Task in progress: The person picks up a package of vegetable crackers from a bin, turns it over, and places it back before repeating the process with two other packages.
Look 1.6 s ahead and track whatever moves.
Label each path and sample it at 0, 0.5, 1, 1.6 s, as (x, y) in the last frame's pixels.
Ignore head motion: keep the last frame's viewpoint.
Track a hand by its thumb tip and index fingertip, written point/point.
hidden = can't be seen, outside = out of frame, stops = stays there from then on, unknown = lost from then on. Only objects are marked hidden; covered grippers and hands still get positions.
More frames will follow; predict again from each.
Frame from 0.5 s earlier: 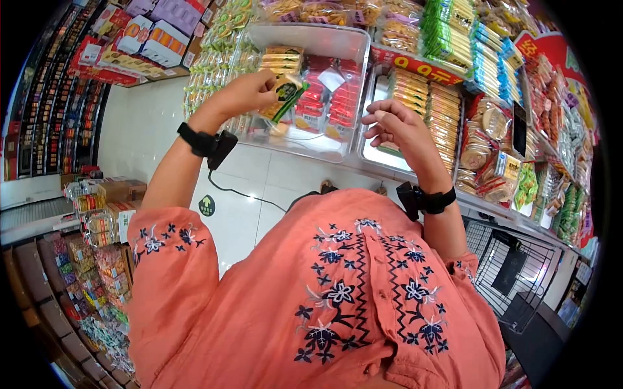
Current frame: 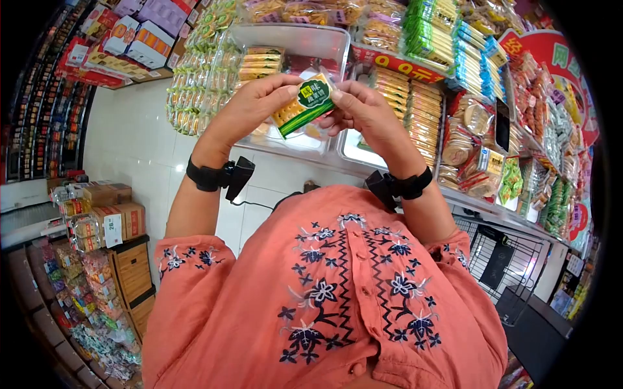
green and yellow vegetable cracker packet: (305, 104) (317, 99) (311, 96) (302, 100)
left hand: (294, 90)/(301, 88) (282, 89)/(290, 86) (274, 83)/(282, 80) (264, 82)/(273, 81)
right hand: (337, 92)/(327, 97) (351, 89)/(342, 93) (346, 89)/(339, 96) (338, 96)/(334, 102)

